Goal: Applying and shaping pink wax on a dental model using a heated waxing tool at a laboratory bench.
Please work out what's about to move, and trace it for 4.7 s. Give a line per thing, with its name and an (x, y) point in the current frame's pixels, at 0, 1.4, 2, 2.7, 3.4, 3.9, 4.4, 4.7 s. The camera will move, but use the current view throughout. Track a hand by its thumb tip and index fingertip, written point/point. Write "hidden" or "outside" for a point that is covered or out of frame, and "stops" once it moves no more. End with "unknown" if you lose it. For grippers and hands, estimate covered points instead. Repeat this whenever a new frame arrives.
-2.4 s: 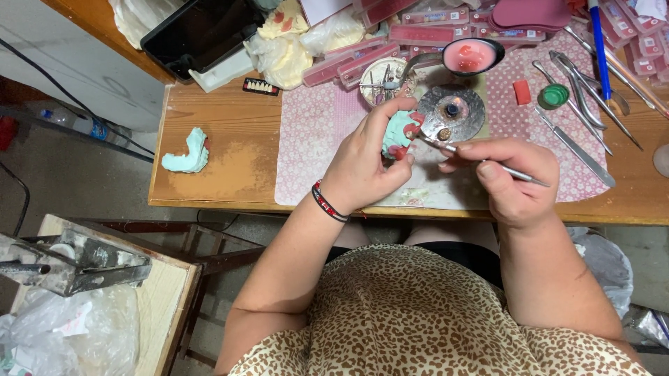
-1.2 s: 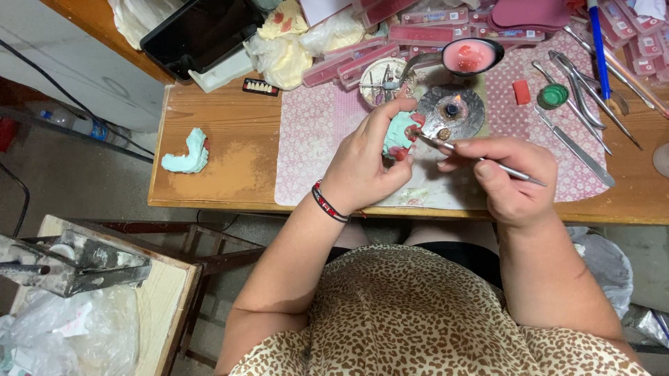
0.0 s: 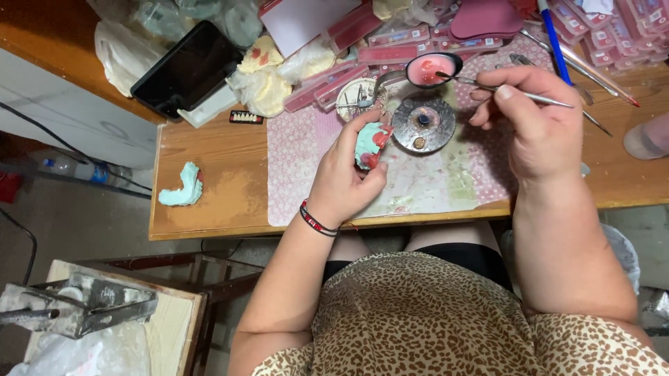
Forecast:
mint-green dental model with pink wax blocks: (372, 145) (372, 146) (372, 146) (365, 141) (355, 141) (363, 144) (365, 153) (363, 151)
metal waxing tool: (504, 91) (441, 165) (469, 153) (507, 95) (486, 123) (484, 124) (485, 123) (504, 102)
left hand: (380, 167)/(375, 116) (379, 168)/(375, 116) (374, 168)/(373, 116) (382, 165)/(374, 111) (361, 148)/(356, 116) (364, 147)/(355, 120) (368, 154)/(360, 129) (367, 152)/(356, 128)
right hand: (496, 86)/(482, 78) (444, 172)/(426, 160) (468, 155)/(454, 142) (499, 94)/(492, 83) (483, 115)/(474, 112) (482, 114)/(471, 113) (484, 113)/(473, 112) (498, 92)/(493, 94)

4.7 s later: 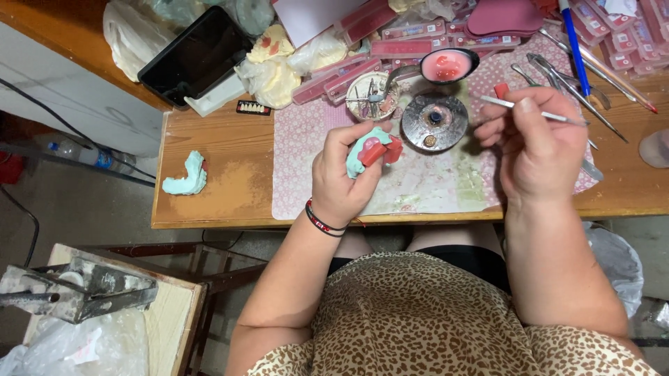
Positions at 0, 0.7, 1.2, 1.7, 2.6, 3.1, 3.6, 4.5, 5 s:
mint-green dental model with pink wax blocks: (373, 151) (383, 154) (383, 152) stops
metal waxing tool: (521, 108) (518, 92) (514, 93) (498, 115) (463, 149) (461, 154) (463, 155) (462, 164) (454, 163)
left hand: (377, 153)/(366, 127) (379, 159)/(388, 120) (381, 157)/(386, 115) (382, 160)/(383, 108) stops
right hand: (515, 97)/(509, 98) (524, 86)/(511, 83) (523, 89)/(507, 83) (513, 114)/(499, 106) (467, 148)/(453, 141) (463, 156)/(451, 146) (466, 157)/(454, 147) (464, 170)/(452, 157) (462, 171)/(449, 158)

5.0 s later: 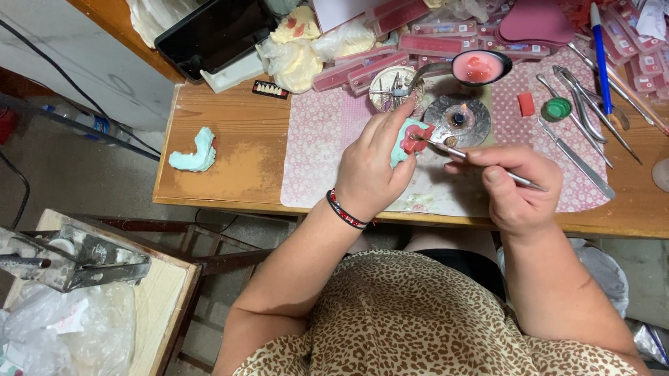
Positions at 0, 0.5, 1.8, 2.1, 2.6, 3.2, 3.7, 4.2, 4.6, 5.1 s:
mint-green dental model with pink wax blocks: (411, 141) (411, 141) (398, 137) (404, 137) (409, 138) stops
metal waxing tool: (480, 163) (483, 161) (527, 137) (527, 137) (524, 135) (521, 139) (487, 160) (480, 162) (472, 169) (475, 167)
left hand: (405, 154)/(411, 104) (406, 154)/(412, 104) (399, 138)/(406, 100) (400, 145)/(408, 97) (410, 142)/(414, 106) (413, 148)/(416, 111) (412, 152)/(419, 112) stops
right hand: (487, 171)/(474, 157) (488, 168)/(476, 154) (526, 127)/(515, 125) (526, 128)/(514, 125) (523, 128)/(514, 123) (519, 131)/(510, 127) (487, 162)/(469, 149) (481, 167)/(464, 153) (476, 174)/(458, 162) (476, 172)/(460, 159)

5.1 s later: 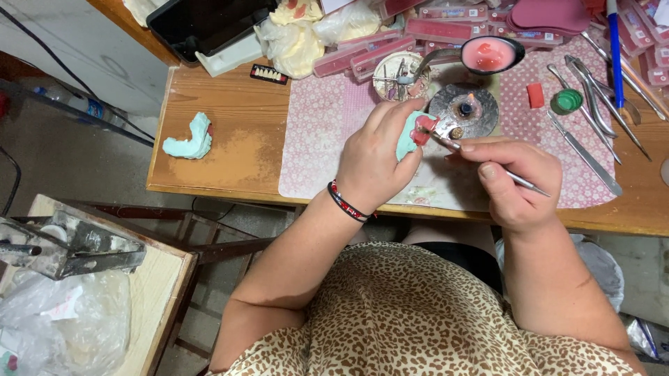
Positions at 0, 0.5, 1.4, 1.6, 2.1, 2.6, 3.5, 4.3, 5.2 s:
metal waxing tool: (483, 161) (485, 159) (489, 168) (494, 158) (490, 154) (560, 90) (553, 94) (511, 132) (488, 155)
right hand: (484, 167)/(467, 152) (486, 164)/(470, 151) (488, 173)/(470, 159) (494, 162)/(477, 145) (489, 157)/(474, 143) (565, 76)/(557, 78) (565, 87)/(548, 82) (518, 129)/(502, 125) (488, 159)/(471, 146)

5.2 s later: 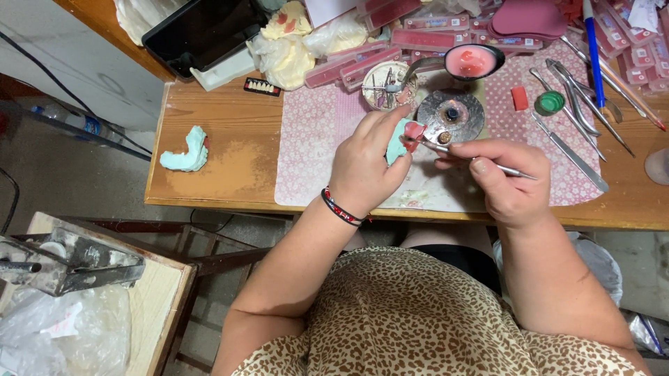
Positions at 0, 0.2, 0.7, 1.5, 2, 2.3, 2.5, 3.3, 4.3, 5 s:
metal waxing tool: (473, 159) (474, 154) (477, 153) (478, 162) (464, 169) (464, 163) (465, 164) (472, 160) (520, 131) (539, 110)
left hand: (404, 151)/(409, 109) (403, 153)/(407, 108) (401, 152)/(405, 107) (397, 150)/(401, 105) (394, 152)/(402, 101) (397, 149)/(401, 105) (397, 149)/(402, 102) (398, 152)/(404, 106) (397, 146)/(402, 103) (396, 135)/(397, 101)
right hand: (473, 162)/(457, 150) (478, 160)/(460, 146) (481, 163)/(465, 142) (482, 170)/(469, 151) (467, 177)/(454, 161) (469, 174)/(456, 157) (468, 173)/(456, 156) (471, 171)/(459, 149) (526, 138)/(509, 119) (539, 108)/(533, 97)

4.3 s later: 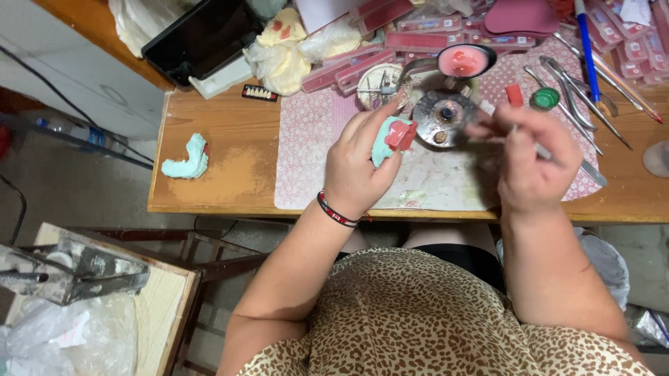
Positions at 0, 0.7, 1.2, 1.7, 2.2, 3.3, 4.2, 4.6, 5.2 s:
mint-green dental model with pink wax blocks: (393, 140) (388, 134) (406, 130) (417, 144) (412, 154) (420, 163) (422, 147) stops
metal waxing tool: (510, 127) (529, 106) (489, 122) (486, 121) (476, 127) (478, 128) (503, 124) (502, 128) (515, 126)
left hand: (391, 146)/(394, 103) (389, 135)/(389, 101) (412, 160)/(401, 87) (426, 170)/(414, 118) (423, 173)/(405, 131) (424, 186)/(421, 133) (421, 167)/(435, 134) (423, 169)/(439, 138) (423, 162)/(434, 142)
right hand: (515, 133)/(499, 115) (529, 103)/(522, 94) (435, 151)/(468, 133) (427, 141)/(463, 138) (423, 151)/(459, 149) (432, 153)/(460, 160) (441, 157)/(494, 137) (439, 158)/(497, 138) (439, 161)/(504, 139)

